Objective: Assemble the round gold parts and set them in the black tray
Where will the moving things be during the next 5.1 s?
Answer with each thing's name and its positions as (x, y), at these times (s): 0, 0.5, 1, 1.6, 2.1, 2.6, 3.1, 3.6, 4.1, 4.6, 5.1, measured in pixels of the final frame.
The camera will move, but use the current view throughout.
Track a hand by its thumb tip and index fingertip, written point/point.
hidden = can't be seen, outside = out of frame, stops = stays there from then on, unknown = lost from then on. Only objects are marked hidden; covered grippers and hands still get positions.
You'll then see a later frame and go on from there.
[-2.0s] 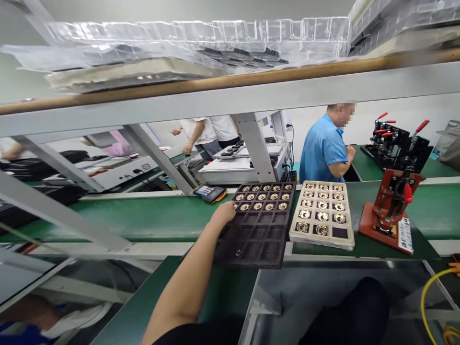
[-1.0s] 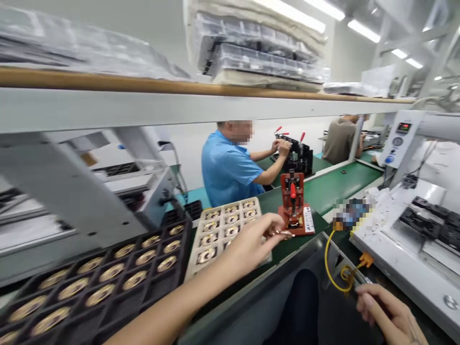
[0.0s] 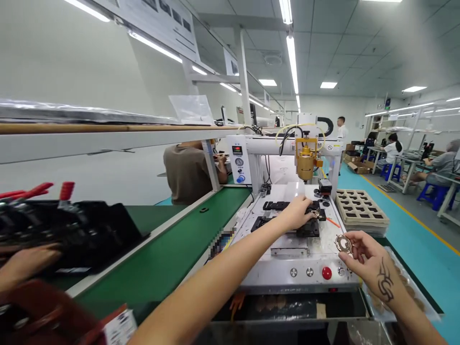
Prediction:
round gold watch case: (344, 244) (362, 227) (320, 206) (316, 209) (308, 206) stops
round gold watch case: (315, 213) (317, 213) (311, 193) (273, 244) (269, 300) outside (274, 341) (278, 326) (264, 328) (252, 342) outside
small brown round disc: hidden hidden hidden hidden hidden hidden hidden hidden (297, 321) (287, 333) outside
left hand: (312, 218)/(313, 208) (321, 211)/(318, 208) (315, 202)/(314, 197) (273, 257)/(280, 244) (273, 318)/(280, 298) outside outside/(284, 341) (280, 343)/(287, 326) outside/(273, 322) (255, 339)/(269, 326) outside/(266, 330)
right hand: (339, 252)/(341, 239) (359, 232)/(360, 224) (315, 212)/(319, 211) (314, 213)/(315, 212) (343, 244)/(346, 242) (306, 317)/(298, 316) (290, 324)/(283, 316) outside (297, 316)/(296, 315) (284, 323)/(292, 333) (278, 337)/outside

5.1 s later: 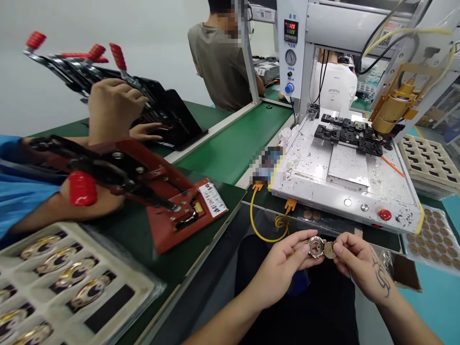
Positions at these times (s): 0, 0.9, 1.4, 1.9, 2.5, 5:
round gold watch case: (316, 247) (318, 250) (312, 247) (303, 242) (272, 239) (165, 236)
small brown round disc: (330, 249) (318, 252) (312, 248) (303, 241) (277, 234) hidden
red-handled toggle press lever: (83, 189) (83, 189) (83, 189) (83, 189) (83, 189) outside
left hand: (312, 246)/(318, 233) (317, 250)/(326, 236) (315, 255)/(318, 233) (305, 246)/(301, 247) (200, 225)/(205, 218) unknown
right hand: (333, 243)/(336, 255) (323, 247)/(327, 258) (319, 249)/(315, 247) (305, 241)/(306, 237) (281, 241)/(269, 227) unknown

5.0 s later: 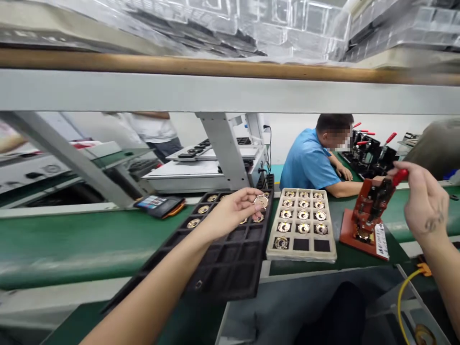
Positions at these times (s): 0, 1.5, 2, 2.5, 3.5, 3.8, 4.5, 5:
round gold watch case: (261, 201) (240, 221) (249, 227) (261, 235) hidden hidden hidden hidden
round gold watch case: (281, 243) (281, 243) (281, 243) (308, 235) hidden hidden hidden hidden
red-handled toggle press lever: (400, 176) (389, 202) stops
left hand: (269, 207)/(265, 196) (245, 221)/(245, 223) (273, 234)/(271, 238) (311, 239)/(308, 242) unknown
right hand: (411, 171)/(391, 165) (391, 279)/(390, 254) unknown

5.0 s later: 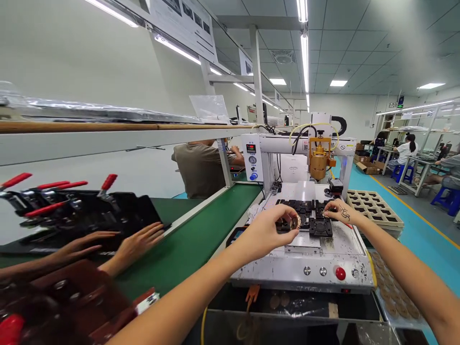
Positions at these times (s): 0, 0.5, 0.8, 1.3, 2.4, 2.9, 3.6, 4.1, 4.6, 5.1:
round gold watch case: (295, 222) (269, 281) (278, 325) (283, 343) (281, 330) (275, 329) outside outside outside outside
round gold watch case: (327, 212) (318, 209) (318, 209) (318, 209) (318, 209) (318, 209) (318, 209) (318, 209) (318, 209) hidden
small brown round disc: hidden hidden hidden hidden hidden (312, 319) outside outside outside outside
left hand: (295, 231)/(297, 223) (272, 291)/(276, 269) (278, 339)/(283, 318) outside/(290, 336) (281, 344)/(286, 329) (281, 342)/(280, 319) outside/(276, 327) outside/(276, 329) outside/(279, 329) outside/(279, 333)
right hand: (324, 214)/(325, 212) (348, 230)/(347, 228) (353, 283)/(359, 284) (296, 315)/(288, 310) outside (312, 315)/(313, 313) (292, 337)/outside (281, 341)/outside (277, 344)/outside outside

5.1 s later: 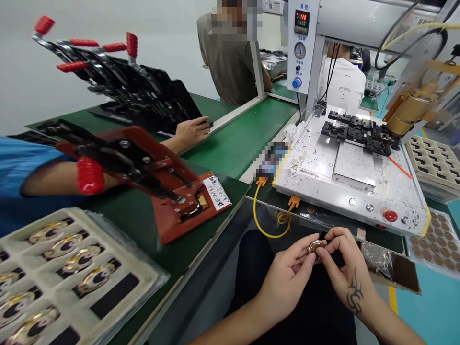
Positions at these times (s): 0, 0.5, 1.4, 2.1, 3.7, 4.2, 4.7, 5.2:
round gold watch case: (316, 246) (311, 238) (302, 244) (284, 240) (199, 198) (178, 212) (183, 213) (183, 213)
round gold watch case: (189, 210) (189, 210) (189, 210) (189, 210) (167, 213) outside outside (23, 309)
small brown round disc: hidden hidden hidden hidden hidden outside outside (42, 299)
small brown round disc: (316, 247) (311, 238) (302, 245) (285, 240) (203, 197) hidden hidden hidden
red-handled toggle press lever: (91, 176) (91, 176) (91, 176) (91, 176) (91, 176) (91, 176) hidden outside
left hand: (319, 255)/(321, 236) (311, 249)/(306, 232) (305, 249)/(305, 251) (273, 238)/(273, 227) (180, 210)/(173, 214) (14, 297)/(40, 272) outside (39, 326)/(61, 281)
right hand: (323, 248)/(327, 257) (313, 239)/(313, 244) (306, 244)/(302, 244) (292, 244)/(278, 235) (194, 206)/(200, 200) (175, 206)/(180, 200) unknown

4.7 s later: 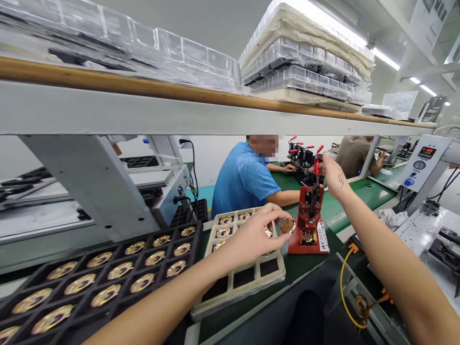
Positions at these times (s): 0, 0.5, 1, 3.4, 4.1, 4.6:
round gold watch case: (287, 226) (305, 246) (336, 266) hidden hidden hidden
round gold watch case: (268, 244) (268, 244) (268, 244) (294, 241) outside outside
small brown round disc: (287, 226) (304, 246) (332, 266) hidden hidden hidden
red-handled toggle press lever: (318, 167) (319, 200) (319, 204) (319, 204) (319, 204) hidden
left hand: (288, 233)/(293, 223) (300, 256)/(308, 243) (327, 274)/(339, 260) (291, 242)/(290, 245) outside outside
right hand: (327, 153)/(312, 162) (327, 217)/(314, 210) (339, 263)/(331, 266) unknown

